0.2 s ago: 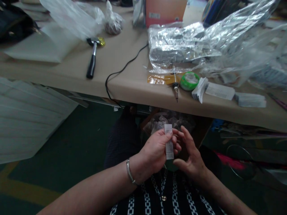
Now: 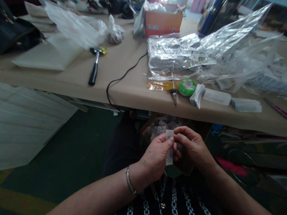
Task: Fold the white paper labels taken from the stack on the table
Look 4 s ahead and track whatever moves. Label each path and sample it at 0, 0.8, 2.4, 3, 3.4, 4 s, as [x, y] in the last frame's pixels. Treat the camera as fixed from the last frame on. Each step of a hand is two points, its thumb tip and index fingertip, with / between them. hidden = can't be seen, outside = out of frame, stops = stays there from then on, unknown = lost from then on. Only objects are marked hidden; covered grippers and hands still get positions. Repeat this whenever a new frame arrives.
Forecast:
pink thread snips: [275, 108] [275, 108] [275, 108] [275, 101] [274, 95] [185, 102]
bunch of white paper labels: [170, 147] [175, 113] hidden hidden hidden hidden
left hand: [175, 137]/[177, 142] [178, 114]/[179, 116] [174, 115]/[174, 115] [170, 76]/[175, 75] [169, 81]/[179, 81] [166, 85]/[177, 81]
right hand: [176, 135]/[175, 134] [178, 111]/[178, 114] [208, 113]/[205, 113] unknown

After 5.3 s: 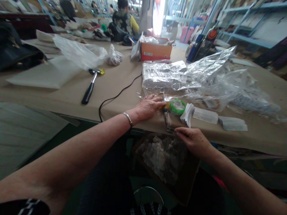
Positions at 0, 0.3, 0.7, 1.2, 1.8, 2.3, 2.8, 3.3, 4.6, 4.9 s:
pink thread snips: [172, 130] [173, 131] [171, 133] [167, 131] [171, 131] [172, 131] [171, 129] [174, 135] [172, 130] [172, 129]
right hand: [176, 133]/[172, 133] [177, 135]/[174, 135] [172, 136]/[170, 139] [169, 137]/[166, 137] [175, 138]/[172, 139] [171, 135]/[168, 138] [172, 135]/[170, 133] [180, 136]/[173, 132] [185, 132]/[175, 129] [185, 132]/[175, 128]

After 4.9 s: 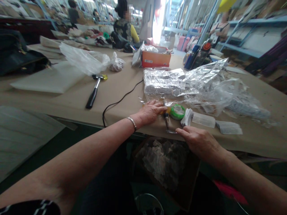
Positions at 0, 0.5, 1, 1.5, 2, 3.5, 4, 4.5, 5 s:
pink thread snips: [173, 132] hidden hidden hidden [240, 120] [247, 123] stops
white paper label: hidden hidden hidden hidden hidden hidden [252, 130] [248, 132] [246, 134]
left hand: [159, 111]/[168, 110] [158, 118]/[165, 109] [166, 114]/[173, 109] [169, 106]/[177, 104] [172, 104]/[178, 102] [175, 108]/[174, 106] unknown

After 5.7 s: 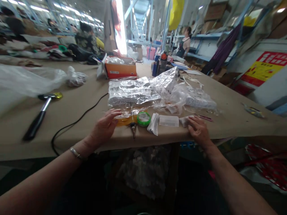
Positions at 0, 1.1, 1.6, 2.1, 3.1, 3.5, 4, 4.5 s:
bunch of white paper labels: hidden [154, 136] [156, 157] [155, 159] [160, 166] [159, 166] [144, 183] [133, 193]
left hand: [117, 120]/[121, 114] [150, 149]/[156, 152] [159, 152]/[160, 150] [157, 150]/[160, 152] [164, 157]/[164, 159] [162, 158]/[163, 159] [147, 174]/[149, 174] [136, 179]/[139, 184]
right hand: [189, 125]/[187, 119] [158, 146]/[155, 144] [161, 135]/[164, 123] [169, 135]/[167, 134] [188, 132]/[192, 124] [194, 134]/[191, 133] [150, 178]/[145, 180] [144, 185]/[138, 180]

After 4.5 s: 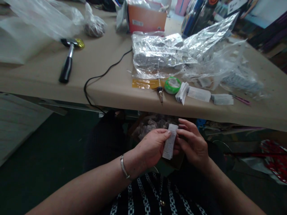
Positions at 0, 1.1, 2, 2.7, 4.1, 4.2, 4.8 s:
bunch of white paper labels: [170, 142] [165, 166] [164, 171] [163, 150] [159, 109] stops
left hand: [172, 132]/[177, 136] [176, 160]/[176, 165] [174, 166]/[174, 169] [170, 144]/[171, 152] [159, 103]/[159, 108] [158, 103]/[159, 107] [158, 101]/[159, 105]
right hand: [181, 138]/[177, 132] [173, 162]/[164, 155] [168, 161]/[164, 149] [165, 137]/[166, 140] [164, 104]/[163, 106] [164, 103]/[163, 105] [163, 101]/[163, 104]

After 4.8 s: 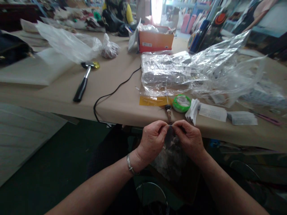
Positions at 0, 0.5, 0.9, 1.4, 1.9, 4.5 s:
bunch of white paper labels: [170, 134] [196, 103] hidden hidden hidden hidden
white paper label: hidden hidden hidden [209, 121] [198, 150] [201, 175]
left hand: [168, 126]/[169, 131] [161, 135]/[164, 133] [163, 139]/[164, 139] [190, 145]/[189, 149] [204, 140]/[205, 141] [208, 169]/[213, 168]
right hand: [174, 127]/[173, 129] [194, 110]/[190, 107] [208, 114]/[209, 114] [214, 132]/[210, 128] [218, 129]/[224, 115] unknown

